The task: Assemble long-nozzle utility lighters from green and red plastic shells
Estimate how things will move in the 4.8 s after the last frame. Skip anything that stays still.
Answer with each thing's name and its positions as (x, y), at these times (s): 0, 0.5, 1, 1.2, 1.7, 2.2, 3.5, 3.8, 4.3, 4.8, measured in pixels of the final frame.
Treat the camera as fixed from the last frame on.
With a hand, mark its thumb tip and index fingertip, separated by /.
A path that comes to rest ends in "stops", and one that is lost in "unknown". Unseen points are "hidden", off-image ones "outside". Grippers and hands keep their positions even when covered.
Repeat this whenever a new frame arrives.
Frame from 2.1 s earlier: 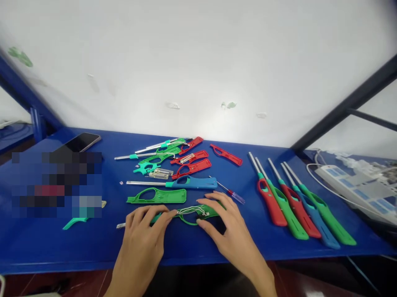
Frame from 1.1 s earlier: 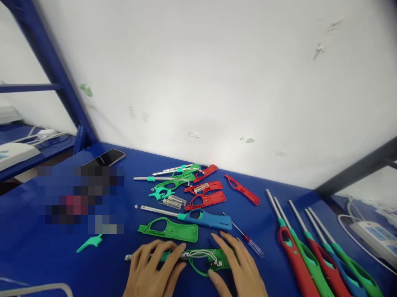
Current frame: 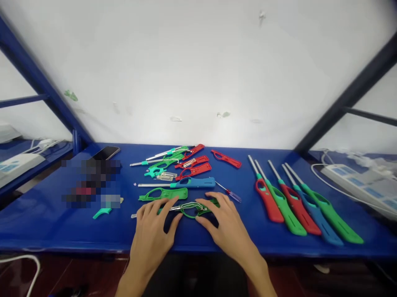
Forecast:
open green lighter body with metal nozzle and wires: (186, 208) (188, 212) (193, 217) (188, 214) (186, 215) (188, 216) (192, 217) (191, 218) stops
teal plastic trigger: (104, 211) (104, 211) (104, 211) (104, 211) (106, 214) (177, 213) (186, 211) stops
left hand: (178, 212)/(179, 198) (180, 211)/(184, 206) (185, 212)/(190, 215) (182, 208)/(188, 202) (105, 213)/(108, 207) (170, 206)/(180, 208) (182, 208)/(191, 206) (181, 205)/(190, 202) stops
right hand: (200, 217)/(197, 202) (200, 220)/(198, 208) (199, 224)/(197, 211) (200, 222)/(200, 211) (200, 220)/(204, 221) (201, 219)/(203, 221) (202, 217)/(201, 221) stops

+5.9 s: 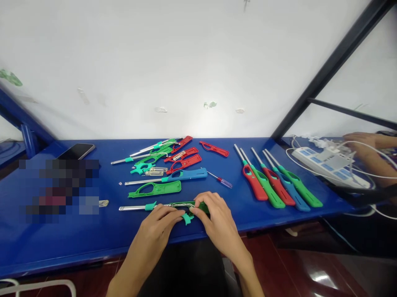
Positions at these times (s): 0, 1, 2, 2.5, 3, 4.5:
teal plastic trigger: (187, 218) (182, 208) (181, 213) (183, 208) (184, 207) (184, 214)
left hand: (179, 216)/(186, 214) (171, 210)/(178, 205) (169, 209)/(177, 209) (171, 208)/(179, 204) (171, 207)/(180, 202) (172, 208)/(179, 208)
right hand: (194, 206)/(196, 210) (196, 207)/(195, 206) (190, 209)/(189, 211) (192, 207)/(190, 205) (194, 208)/(191, 207) (194, 214)/(189, 217)

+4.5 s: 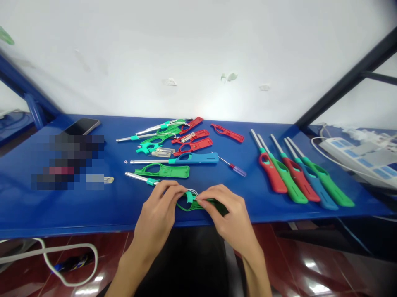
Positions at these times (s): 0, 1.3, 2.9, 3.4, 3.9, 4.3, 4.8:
open green lighter body with metal nozzle and wires: (187, 196) (187, 201) (190, 201) (187, 199) (180, 192) (178, 192) (174, 192)
left hand: (178, 190)/(185, 191) (175, 197)/(189, 197) (192, 213)/(191, 200) (182, 211)/(186, 193) (156, 187)/(169, 184) (158, 192)/(167, 187) (160, 194)/(168, 189)

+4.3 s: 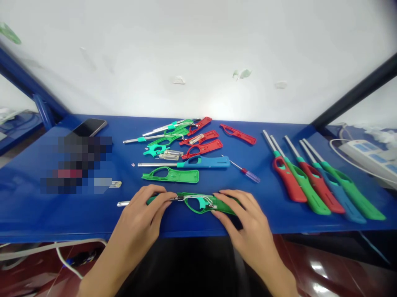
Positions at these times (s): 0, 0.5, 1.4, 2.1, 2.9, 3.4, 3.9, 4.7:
left hand: (167, 199)/(176, 194) (169, 201)/(178, 197) (171, 203)/(179, 199) (171, 204)/(179, 201) (171, 206)/(182, 196) (171, 205)/(181, 198) stops
right hand: (218, 210)/(215, 194) (191, 203)/(186, 193) (190, 201)/(184, 197) (191, 201)/(184, 200) (194, 200)/(185, 200) (191, 200)/(187, 200) (191, 202)/(188, 195) (189, 204)/(186, 194)

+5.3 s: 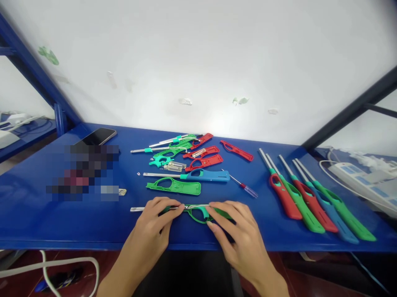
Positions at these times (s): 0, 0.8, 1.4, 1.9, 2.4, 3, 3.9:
left hand: (172, 209)/(187, 209) (189, 208)/(200, 208) (190, 209)/(199, 210) (190, 209)/(198, 210) (188, 210)/(198, 210) (188, 208)/(194, 204) (100, 197)/(104, 193)
right hand: (213, 223)/(204, 211) (210, 218)/(208, 212) (210, 216)/(210, 211) (214, 215)/(218, 210) (216, 216)/(212, 213) (220, 215)/(217, 206) (134, 176)/(137, 167)

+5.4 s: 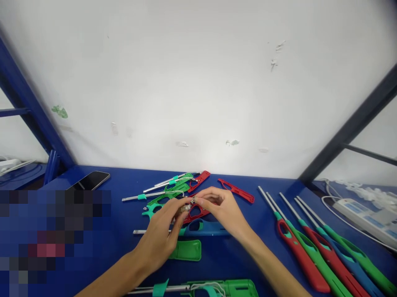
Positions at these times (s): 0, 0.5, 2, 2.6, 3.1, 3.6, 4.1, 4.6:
clear gas cartridge: (184, 209) (185, 216) (183, 220) (183, 220) (184, 220) (183, 218) (183, 215) (184, 219)
tiny white valve ring: (192, 200) (193, 202) (191, 213) (192, 213) (192, 215) (191, 213) (192, 212) (192, 215)
left hand: (184, 212)/(193, 202) (188, 218)/(197, 209) (192, 219)/(189, 217) (192, 220)/(188, 219) (193, 221)/(191, 222) (192, 218)/(192, 219) (191, 218)/(194, 214) (192, 221)/(192, 221)
right hand: (193, 199)/(194, 200) (193, 201)/(196, 207) (190, 210)/(195, 221) (191, 207)/(196, 220) stops

